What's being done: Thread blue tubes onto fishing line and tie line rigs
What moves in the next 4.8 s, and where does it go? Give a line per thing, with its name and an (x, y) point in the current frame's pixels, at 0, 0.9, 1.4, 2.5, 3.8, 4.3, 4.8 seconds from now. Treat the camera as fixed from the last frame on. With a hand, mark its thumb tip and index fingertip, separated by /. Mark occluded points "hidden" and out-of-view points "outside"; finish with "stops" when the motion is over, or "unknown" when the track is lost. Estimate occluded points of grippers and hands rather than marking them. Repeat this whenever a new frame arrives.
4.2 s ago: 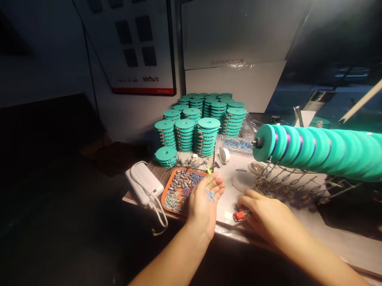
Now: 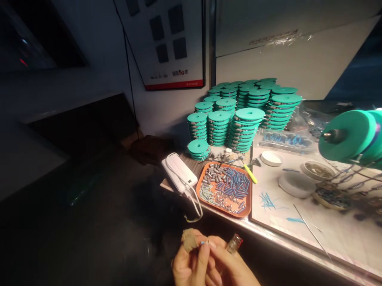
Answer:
red-topped lighter: (234, 244) (204, 241) (197, 242) (191, 241) (169, 255) stops
small bunch of thin blue tubes: (204, 242) (182, 263) (173, 259) (169, 254) (155, 257) (157, 257) (158, 257)
right hand: (211, 241)/(211, 260) (179, 249)/(183, 258) (171, 248)/(174, 258) (174, 243)/(173, 248) (168, 239)/(173, 267) (165, 240)/(172, 269) (169, 239)/(174, 266)

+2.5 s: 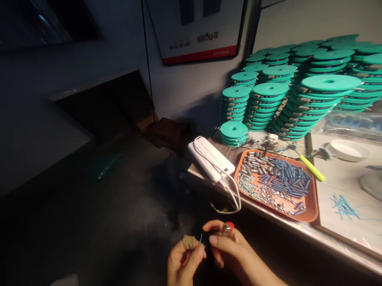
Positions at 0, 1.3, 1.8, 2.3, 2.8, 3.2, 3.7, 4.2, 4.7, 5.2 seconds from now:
red-topped lighter: (227, 231) (198, 238) (198, 240) (198, 239) (199, 238) (199, 240) (212, 232) (216, 226) (221, 225) (223, 228)
small bunch of thin blue tubes: (202, 240) (185, 239) (187, 240) (188, 240) (191, 243) (195, 245) (202, 255) (204, 250) (203, 235) (202, 236)
left hand: (203, 246)/(202, 256) (182, 242)/(182, 254) (184, 242)/(184, 256) (185, 242)/(184, 257) (189, 244)/(188, 260) (191, 247)/(191, 264) (202, 257)/(208, 258) (195, 243)/(203, 239) (206, 240)/(206, 246) (203, 238)/(202, 251)
right hand: (210, 232)/(204, 234) (197, 223)/(203, 251) (195, 224)/(203, 253) (197, 223)/(204, 250) (196, 224)/(205, 252) (196, 225)/(205, 254) (201, 248)/(205, 264) (202, 246)/(205, 249) (198, 236)/(204, 242) (203, 236)/(204, 243)

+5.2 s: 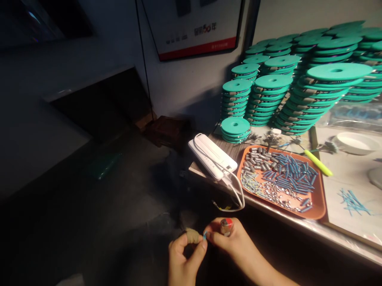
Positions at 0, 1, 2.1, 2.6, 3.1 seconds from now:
red-topped lighter: (226, 227) (227, 224) (227, 221) (224, 218) (214, 234)
left hand: (206, 238)/(205, 251) (205, 237)/(205, 245) (205, 240)/(213, 242) (202, 234)/(202, 237) (200, 240)/(199, 246)
right hand: (206, 236)/(208, 242) (206, 227)/(207, 236) (210, 228)/(212, 233) (212, 219)/(209, 225) (210, 218)/(219, 248)

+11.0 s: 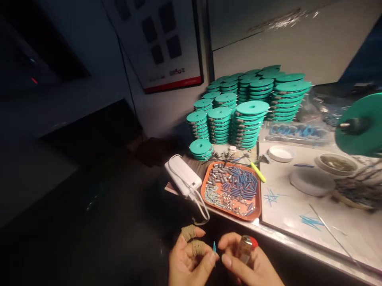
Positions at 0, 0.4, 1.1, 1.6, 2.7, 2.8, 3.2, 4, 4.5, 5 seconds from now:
red-topped lighter: (247, 249) (222, 250) (224, 248) (224, 247) (225, 248) (226, 248) (226, 248) (224, 244) stops
larger bunch of thin blue tubes: (214, 248) (199, 256) (201, 255) (201, 256) (200, 254) (200, 254) (198, 250) (202, 248) (199, 248) (204, 250)
left hand: (222, 248)/(206, 231) (201, 263)/(190, 248) (203, 263)/(193, 249) (203, 262)/(193, 248) (201, 257)/(192, 245) (201, 257)/(192, 245) (198, 251)/(189, 242) (205, 253)/(196, 238) (202, 254)/(192, 240) (202, 256)/(192, 241)
right hand: (221, 255)/(218, 253) (196, 255)/(203, 266) (200, 252)/(204, 264) (201, 252)/(203, 261) (201, 250)/(206, 261) (201, 249)/(206, 259) (200, 247)/(205, 256) (200, 244)/(205, 253) (201, 245)/(206, 256) (205, 248)/(207, 253)

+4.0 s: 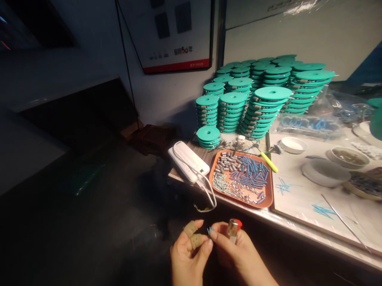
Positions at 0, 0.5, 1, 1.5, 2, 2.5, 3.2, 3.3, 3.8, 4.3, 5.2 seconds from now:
red-topped lighter: (234, 229) (235, 230) (232, 229) (235, 224) (232, 228) (228, 228) (209, 236) (197, 234) (182, 245) stops
larger bunch of thin blue tubes: (209, 232) (207, 233) (211, 234) (206, 231) (204, 230) (205, 231) (191, 241) (181, 245) (168, 249) (172, 248) (176, 251)
left hand: (215, 237)/(202, 223) (210, 238)/(197, 224) (209, 240)/(198, 226) (206, 237)/(190, 226) (205, 234)/(189, 224) (206, 236)/(191, 223) (189, 244)/(175, 229) (180, 247)/(166, 232) (167, 251)/(156, 239) (171, 251)/(159, 238) (175, 255)/(163, 238)
right hand: (210, 228)/(212, 237) (210, 230)/(212, 240) (212, 232)/(214, 237) (215, 224)/(215, 229) (208, 228)/(211, 237) (206, 230)/(207, 235) (207, 216)/(203, 245) (196, 219)/(201, 253) (180, 230)/(189, 260) stops

